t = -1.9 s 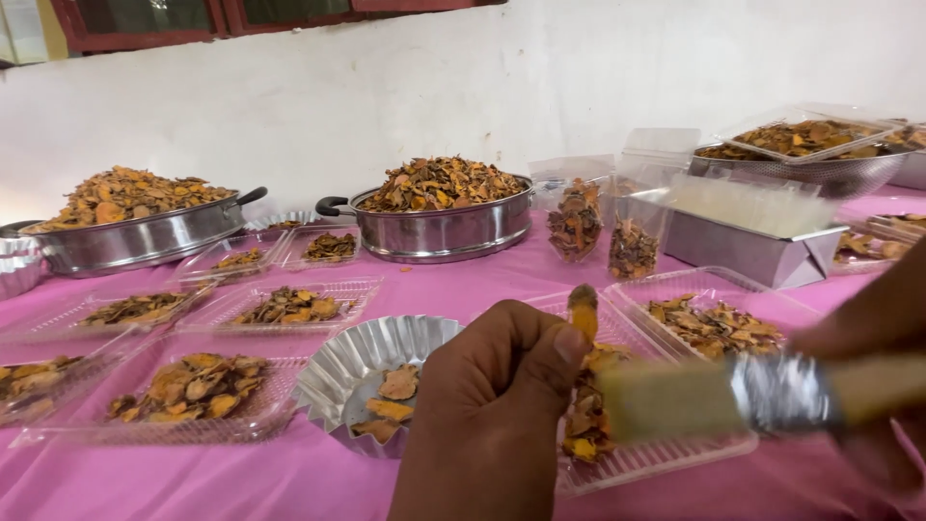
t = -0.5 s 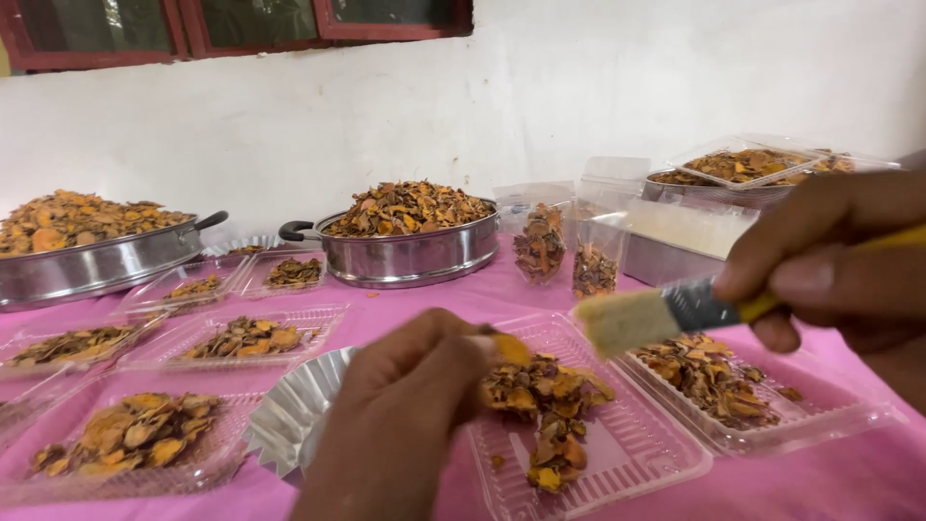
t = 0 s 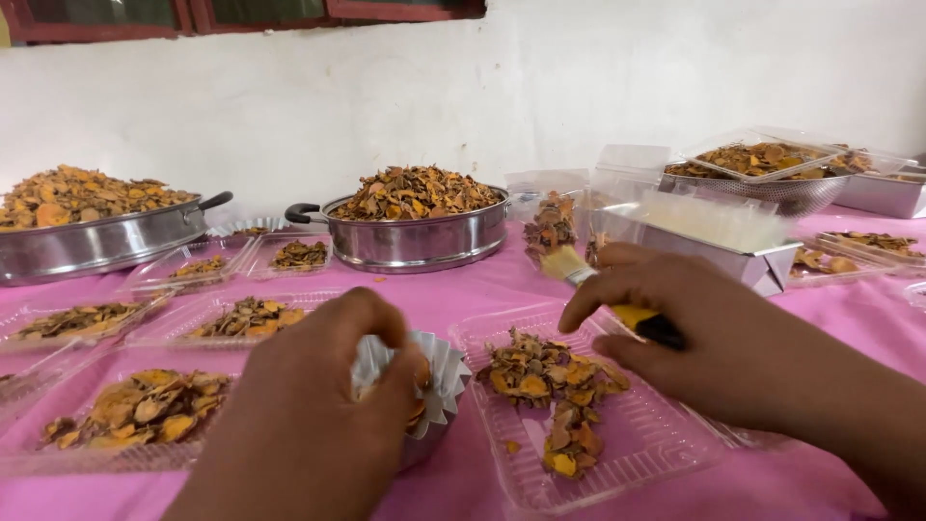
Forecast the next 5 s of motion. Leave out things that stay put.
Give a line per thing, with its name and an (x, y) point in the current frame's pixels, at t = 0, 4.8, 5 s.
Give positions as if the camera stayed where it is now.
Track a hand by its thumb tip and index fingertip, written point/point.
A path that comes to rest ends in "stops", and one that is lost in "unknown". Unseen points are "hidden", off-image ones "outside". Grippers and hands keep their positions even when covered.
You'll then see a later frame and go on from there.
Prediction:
yellow-handled paintbrush: (625, 307) (769, 306) (654, 329)
dried turmeric slice: hidden (431, 308) (407, 396)
left hand: (420, 354)/(409, 370) (439, 350)/(434, 376) (383, 370)/(369, 377)
right hand: (591, 342)/(560, 344) (710, 299)/(656, 317) (607, 357)/(575, 369)

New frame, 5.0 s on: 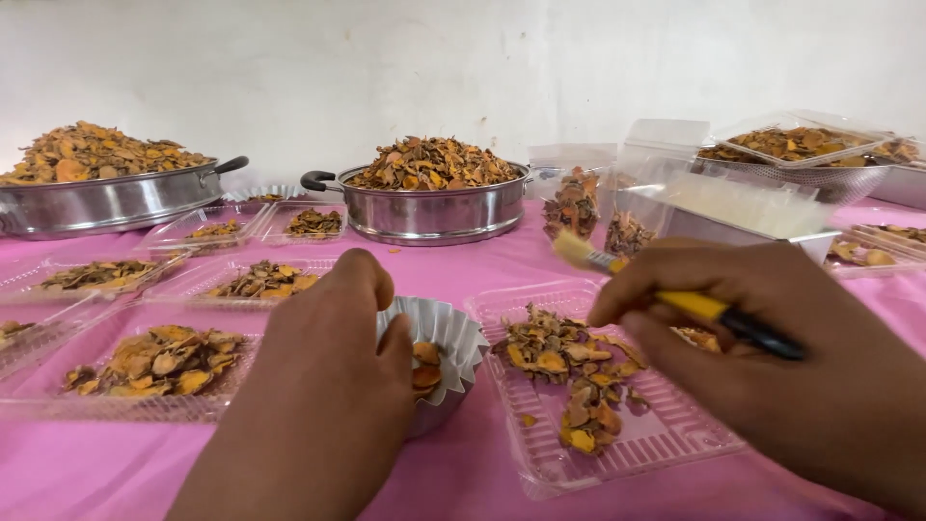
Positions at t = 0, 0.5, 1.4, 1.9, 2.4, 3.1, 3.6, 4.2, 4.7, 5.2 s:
yellow-handled paintbrush: (680, 298) (582, 329) (716, 268) (801, 185) (705, 275) (801, 305) (804, 276) (808, 234) (705, 293) (774, 290)
dried turmeric slice: hidden hidden (604, 310) (594, 296) (595, 294) (574, 292) (563, 285) (570, 276) (613, 323) (610, 309)
left hand: (403, 326)/(388, 333) (500, 350)/(479, 373) (591, 313)/(588, 361) (582, 354)/(577, 363) (593, 325)/(586, 359) (562, 320)/(554, 356) (562, 298)/(548, 356) (566, 286)/(569, 340) (601, 313)/(592, 346) (541, 296)/(545, 334)
right hand: (629, 324)/(595, 336) (553, 370)/(545, 386) (637, 295)/(613, 310) (804, 175)/(763, 189) (623, 275)/(629, 318) (796, 177)/(734, 198) unknown

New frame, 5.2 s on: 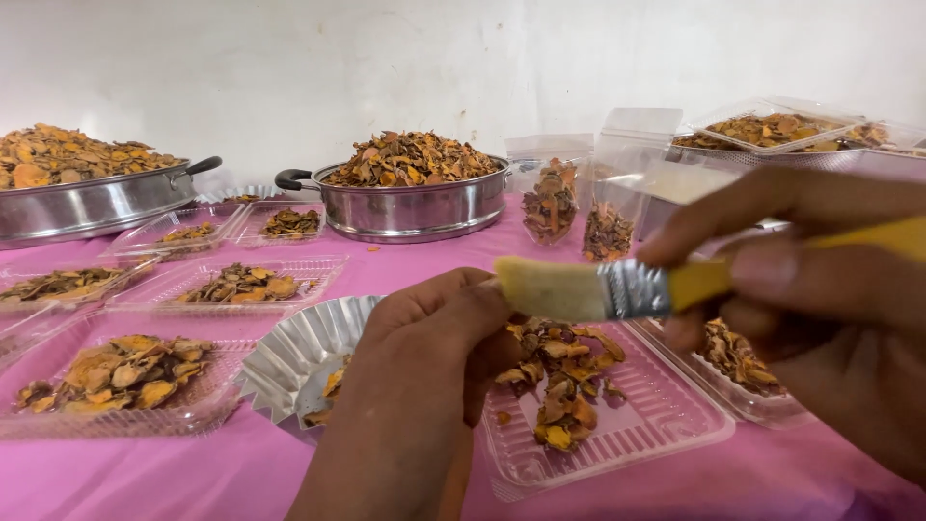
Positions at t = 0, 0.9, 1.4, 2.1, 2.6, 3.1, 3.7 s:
yellow-handled paintbrush: (738, 275) (703, 257) (754, 206) (785, 240) (736, 281) (605, 337) (672, 288)
dried turmeric slice: (577, 299) (571, 275) (560, 277) (529, 285) (519, 290) hidden hidden
dried turmeric slice: hidden hidden hidden hidden hidden (548, 400) (558, 324)
left hand: (511, 289)/(513, 328) (554, 284)/(565, 325) (544, 277)/(531, 337) (517, 288)/(516, 343) (511, 296)/(513, 341) (400, 332)/(387, 359) (532, 328)/(548, 364)
right hand: (797, 205)/(728, 187) (595, 271)/(596, 281) (729, 218)/(700, 186) (825, 193)/(733, 206) (727, 235)/(668, 264) (553, 384)/(543, 387) (574, 310)/(573, 350)

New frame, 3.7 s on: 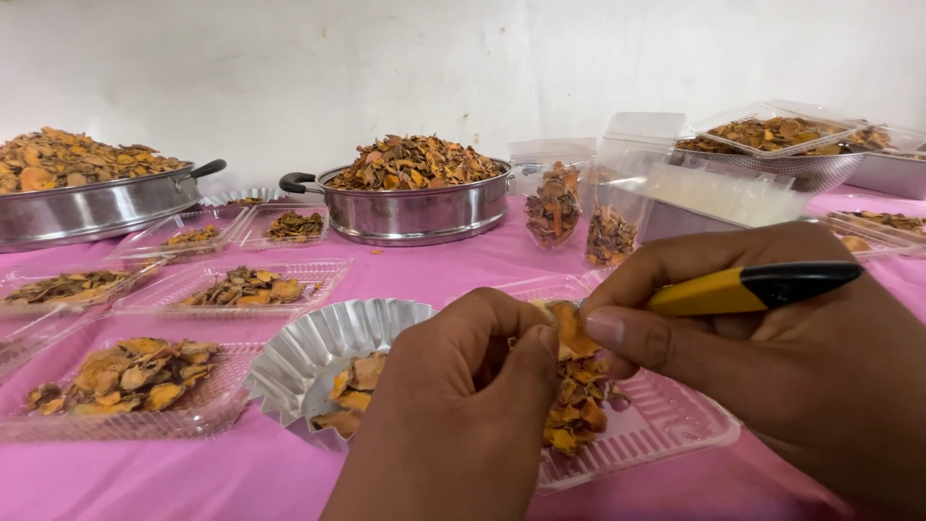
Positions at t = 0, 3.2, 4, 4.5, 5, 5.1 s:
yellow-handled paintbrush: (687, 297) (758, 304) (743, 329) (869, 246) (777, 270) (790, 248)
dried turmeric slice: (573, 331) (541, 330) (615, 345) (573, 310) (467, 270) (411, 278)
left hand: (546, 335)/(563, 371) (542, 345)/(513, 390) (609, 357)/(554, 388) (571, 325)/(548, 384) (465, 305)/(486, 340) (409, 303)/(414, 344)
right hand: (589, 318)/(588, 357) (728, 276)/(671, 280) (682, 309)/(658, 285) (857, 254)/(795, 205) (873, 264)/(805, 263) (756, 260)/(699, 269)

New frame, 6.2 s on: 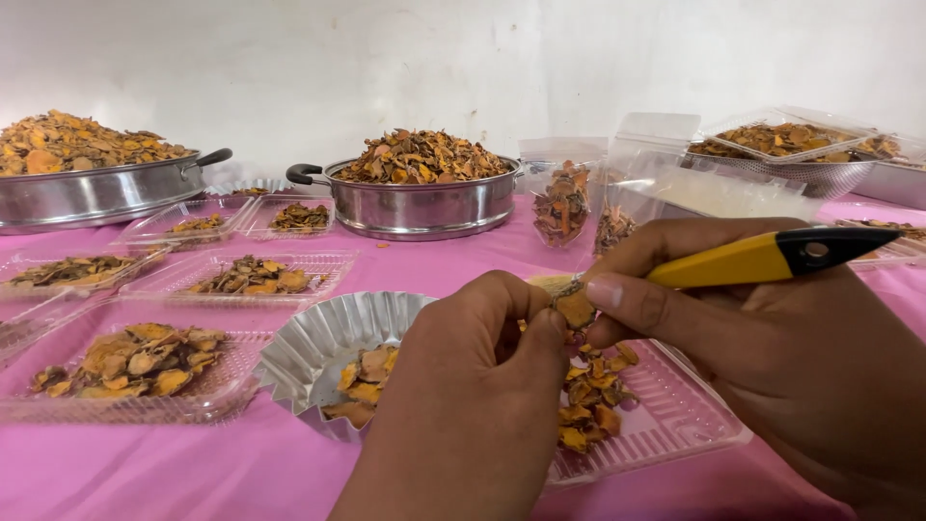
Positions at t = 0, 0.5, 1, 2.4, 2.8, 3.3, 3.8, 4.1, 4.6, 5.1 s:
yellow-handled paintbrush: (702, 268) (752, 286) (798, 250) (782, 296) (760, 272) (721, 332) (870, 203) (840, 239) (784, 354) (753, 272)
dried turmeric slice: (574, 305) (532, 294) (548, 301) (548, 324) (556, 324) (588, 328) (545, 311) (553, 316) (542, 310) (513, 306)
left hand: (548, 320)/(561, 358) (533, 300)/(515, 355) (539, 310)/(505, 359) (544, 346)/(504, 387) (555, 329)/(501, 381) (560, 334)/(530, 393) (555, 303)/(478, 375) (557, 306)/(484, 377) (541, 311)/(484, 371) (508, 292)/(457, 366)
right hand: (596, 286)/(578, 314) (765, 232)/(688, 232) (820, 180)/(725, 216) (815, 216)/(711, 265) (748, 224)/(678, 260) (609, 344)/(588, 328) (860, 204)/(804, 173) (803, 261)/(746, 218) (817, 304)/(728, 276) (724, 295)/(660, 276)

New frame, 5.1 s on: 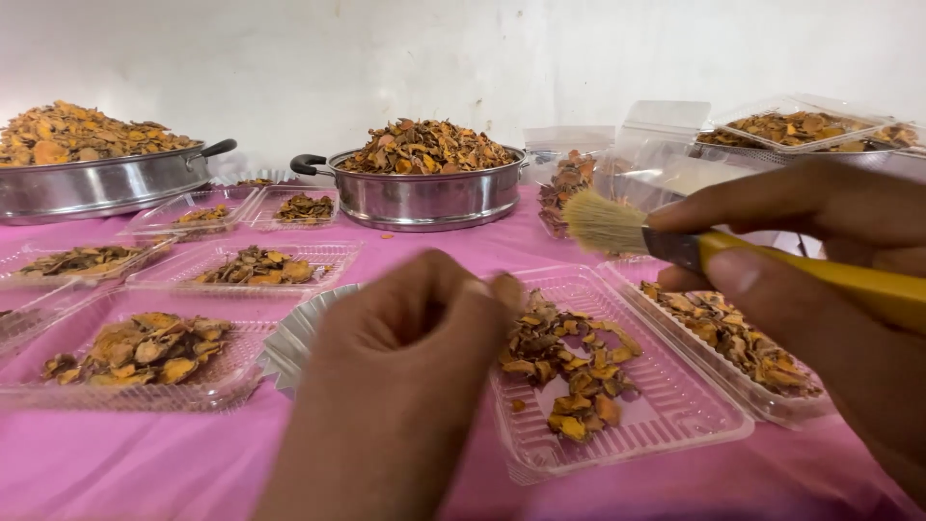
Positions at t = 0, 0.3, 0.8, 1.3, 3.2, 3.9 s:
yellow-handled paintbrush: (752, 262) (750, 310) (748, 307) (861, 337) (704, 256) (676, 255)
dried turmeric slice: (506, 295) (412, 343) hidden hidden hidden hidden
left hand: (502, 281)/(449, 356) (381, 301)/(355, 329) (493, 377)/(493, 354) (423, 371)/(441, 355) (587, 253)/(581, 302) (563, 312)/(510, 365)
right hand: (721, 285)/(657, 266) (656, 334)/(607, 338) (634, 340)/(626, 353) (725, 321)/(730, 297) (619, 272)/(601, 284) (595, 267)/(592, 333)

